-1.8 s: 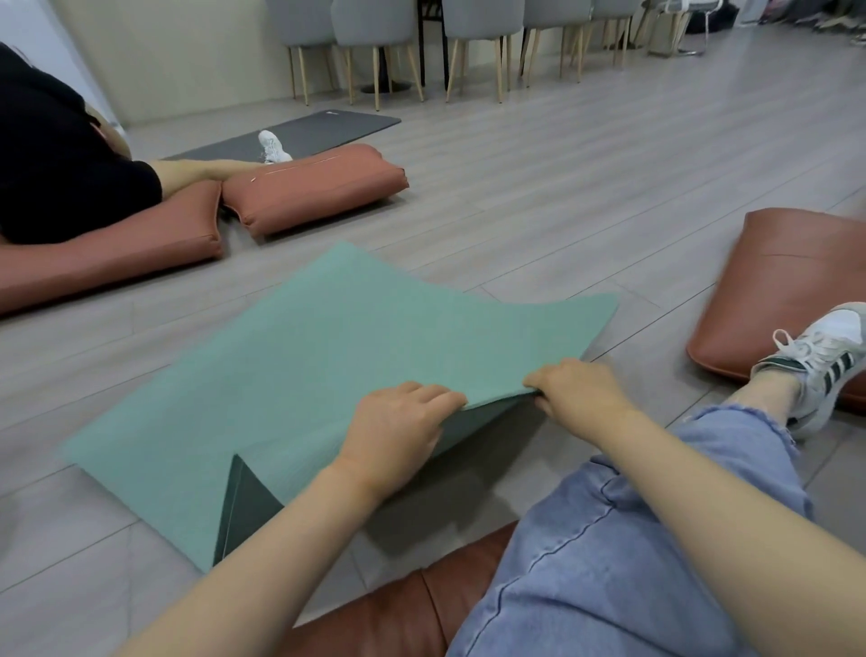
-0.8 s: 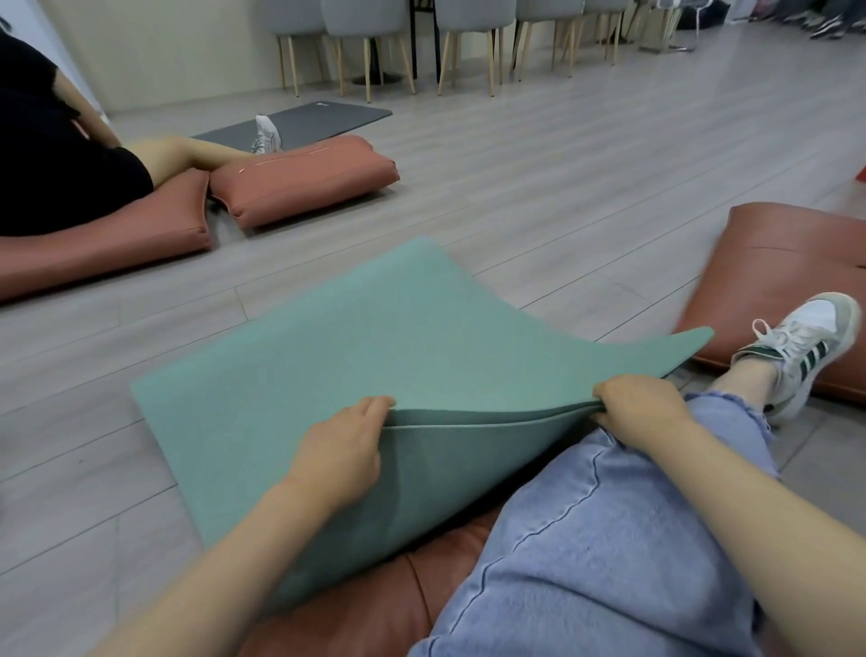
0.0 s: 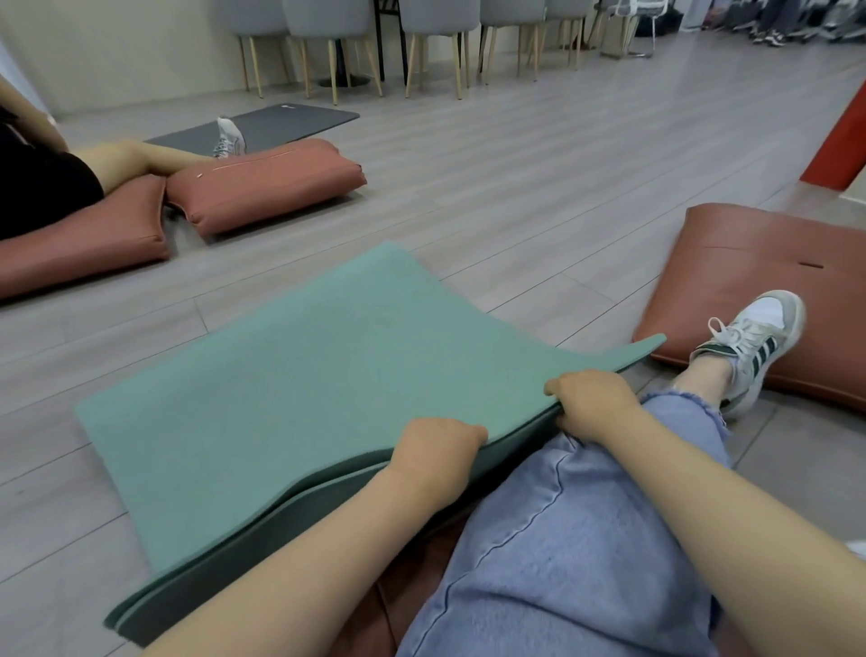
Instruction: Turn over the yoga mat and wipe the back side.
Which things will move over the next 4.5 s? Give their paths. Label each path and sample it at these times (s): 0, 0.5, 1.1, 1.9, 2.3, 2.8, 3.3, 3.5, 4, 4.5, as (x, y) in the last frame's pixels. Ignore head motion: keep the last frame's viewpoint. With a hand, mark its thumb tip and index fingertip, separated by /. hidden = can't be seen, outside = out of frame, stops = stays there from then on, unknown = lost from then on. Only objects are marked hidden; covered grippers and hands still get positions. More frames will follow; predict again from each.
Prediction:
green yoga mat: (338, 393) (347, 382) (400, 370) (335, 363) (333, 375) (335, 367) (373, 332) (380, 351) (379, 356) (390, 346)
white wet wipe: hidden hidden hidden hidden (454, 458) (469, 418) (474, 442) (431, 476) (424, 442) (324, 468)
left hand: (447, 446)/(466, 440) (389, 389)/(417, 373) (419, 300)/(438, 290) (302, 532)/(311, 464) (339, 542)/(366, 495) (347, 549)/(376, 475) (314, 468)/(348, 430) (267, 483)/(297, 444) (290, 504)/(276, 476) (283, 513)/(279, 488)
right hand: (559, 412)/(552, 397) (576, 365)/(568, 371) (561, 359)/(555, 358) (399, 477)/(400, 476) (453, 437)/(474, 432) (470, 404)/(467, 406) (468, 424)/(468, 428) (419, 461)/(423, 464) (426, 429)/(411, 437) (330, 464)/(325, 463)

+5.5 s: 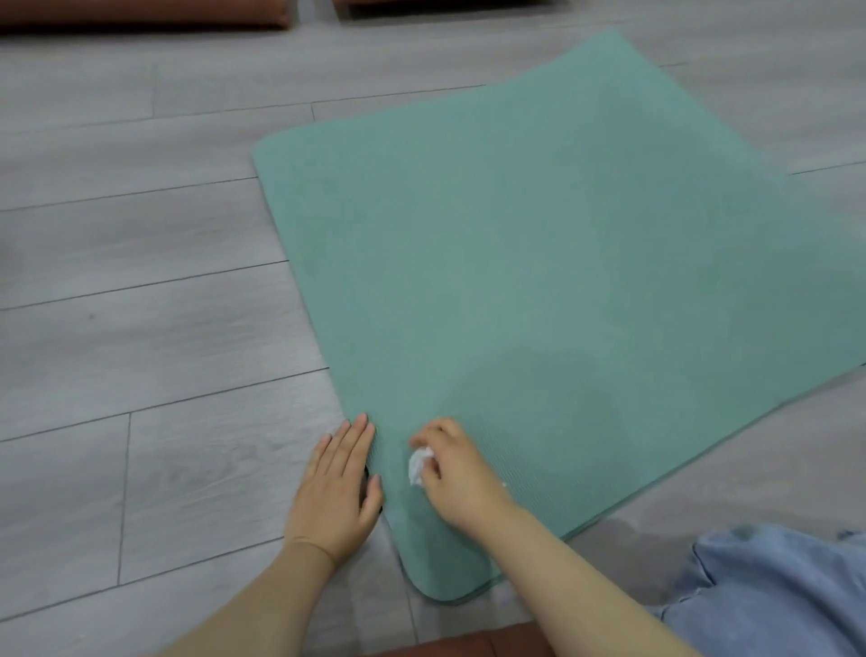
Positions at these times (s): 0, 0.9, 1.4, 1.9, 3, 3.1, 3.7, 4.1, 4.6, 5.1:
white wet wipe: (419, 466) (499, 335) (389, 359) (478, 353) (487, 459) (389, 538) (453, 512) (641, 451) (396, 367) (448, 390)
right hand: (428, 452)/(415, 436) (508, 349)/(518, 310) (398, 382)/(382, 384) (475, 385)/(458, 375) (478, 505)/(469, 484) (399, 586)/(389, 566) (445, 554)/(441, 545) (655, 449)/(651, 447) (423, 364)/(413, 370) (486, 387)/(475, 392)

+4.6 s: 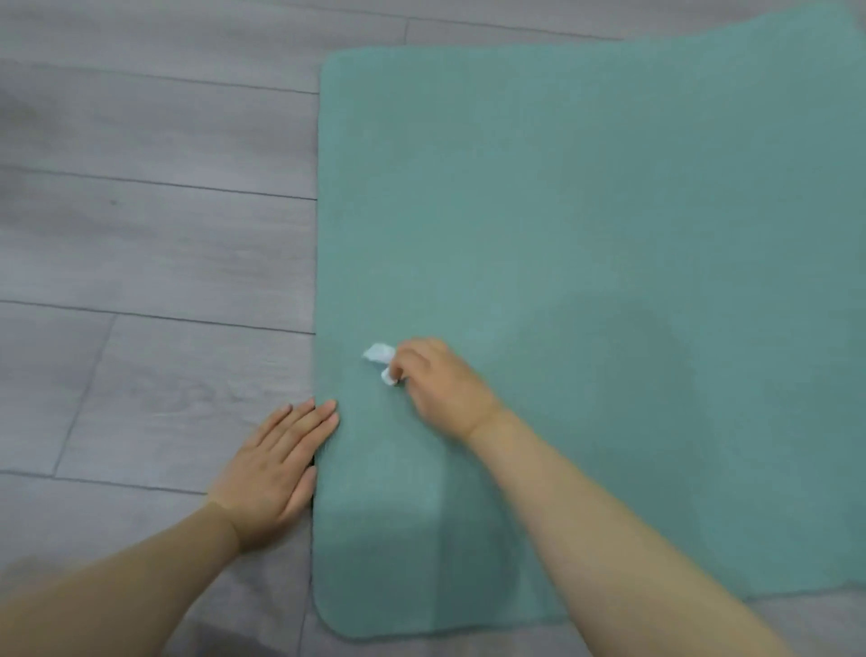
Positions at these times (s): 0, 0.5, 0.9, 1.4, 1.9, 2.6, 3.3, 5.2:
white wet wipe: (383, 360) (431, 407) (473, 547) (573, 447) (648, 561) (647, 362) outside outside
left hand: (314, 464)/(335, 413) (315, 462)/(332, 412) (311, 459)/(327, 411) (498, 484)/(475, 428) (493, 483)/(471, 431) (493, 486)/(467, 433) (499, 485)/(459, 441) (618, 496)/(567, 445)
right hand: (413, 368)/(402, 370) (476, 420)/(461, 421) (510, 540)/(498, 544) (600, 470)/(586, 463) (674, 574)/(662, 574) (664, 378)/(656, 366) outside outside

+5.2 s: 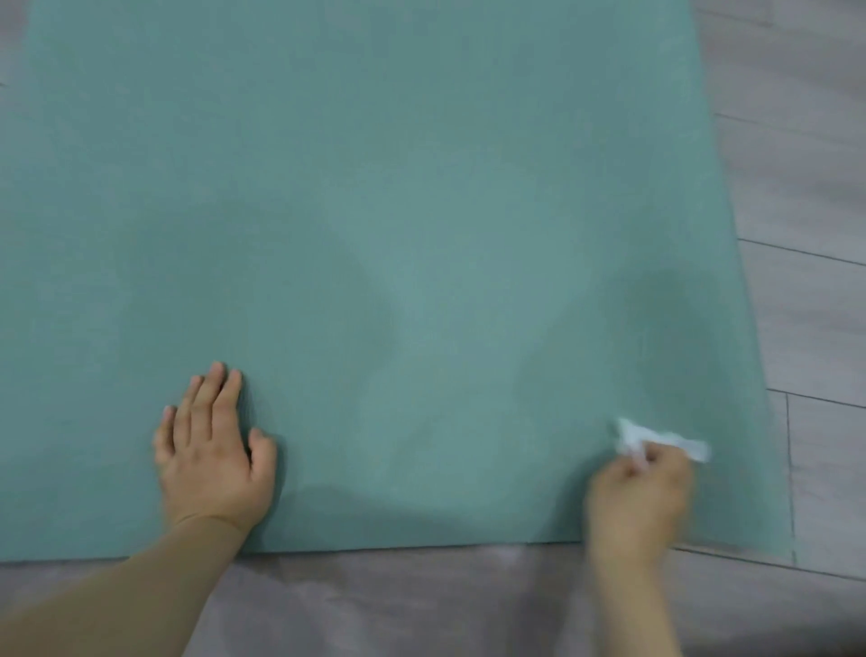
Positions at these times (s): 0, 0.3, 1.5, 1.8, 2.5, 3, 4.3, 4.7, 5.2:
white wet wipe: (649, 442) (446, 428) (327, 476) (427, 250) (535, 570) (569, 479) (389, 481) (396, 478) (387, 480)
left hand: (253, 432)/(229, 378) (254, 432)/(229, 378) (254, 433)/(228, 379) (255, 432)/(231, 380) (258, 433)/(232, 380) (255, 431)/(231, 377) (256, 435)/(232, 382) (188, 458)/(173, 403) (20, 484)/outside
right hand: (676, 463)/(680, 453) (474, 482)/(469, 473) (340, 515)/(344, 507) (443, 266)/(438, 252) (592, 598)/(575, 586) (603, 548)/(581, 535) (388, 500)/(387, 482) (419, 532)/(392, 491) (408, 493)/(387, 485)

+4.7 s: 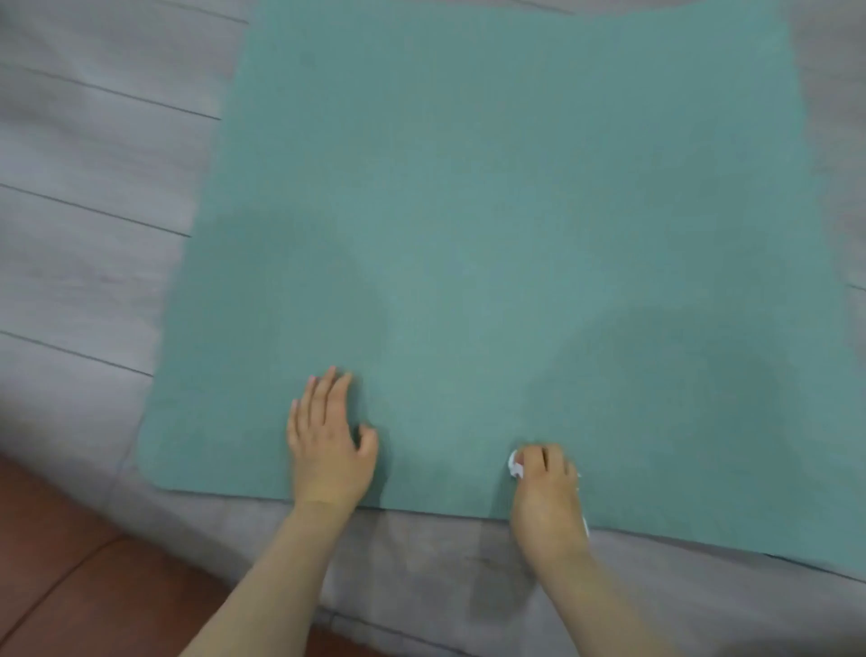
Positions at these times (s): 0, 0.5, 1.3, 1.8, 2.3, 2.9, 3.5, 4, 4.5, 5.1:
green yoga mat: (507, 244) (520, 248) (615, 297) (689, 302) (741, 282) (823, 298) (838, 287) (725, 278) (601, 293) (654, 279)
white wet wipe: (516, 465) (515, 464) (574, 480) (756, 546) outside outside outside outside (770, 475) outside
left hand: (361, 429)/(342, 383) (232, 435)/(128, 441) (378, 430)/(388, 401) (741, 539)/(685, 462) (818, 554)/(852, 449) outside/(860, 476) (840, 484)/(809, 463) (591, 409)/(602, 383) (494, 453)/(500, 379) (650, 538)/(611, 478)
right hand: (535, 512)/(514, 474) (533, 477)/(515, 468) (491, 384)/(510, 414) (735, 447)/(747, 478) outside outside outside (754, 519)/(748, 456) (676, 461)/(646, 437) (801, 440)/outside

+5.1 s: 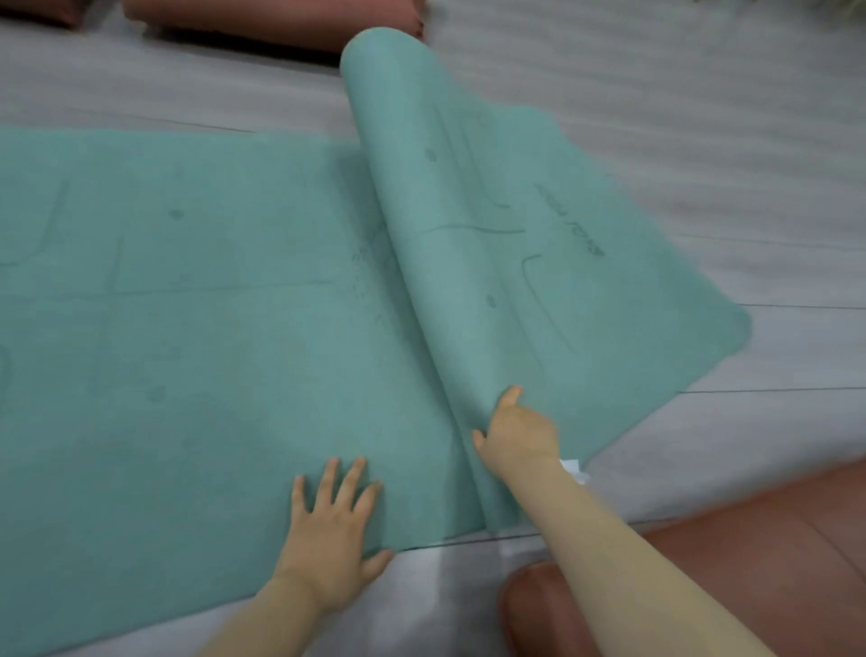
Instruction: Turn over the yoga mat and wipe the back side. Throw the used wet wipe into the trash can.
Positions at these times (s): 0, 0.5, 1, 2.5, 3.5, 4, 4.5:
green yoga mat: (352, 325) (445, 305) (453, 308) (271, 314) stops
white wet wipe: (572, 470) (676, 491) (623, 507) (436, 472) hidden hidden hidden
left hand: (385, 570)/(362, 522) (433, 585)/(425, 513) (441, 586)/(443, 498) (334, 510)/(308, 447) outside unknown
right hand: (480, 425)/(526, 380) (671, 412)/(668, 409) (593, 410)/(645, 400) (416, 464)/(410, 416) (6, 576)/outside unknown

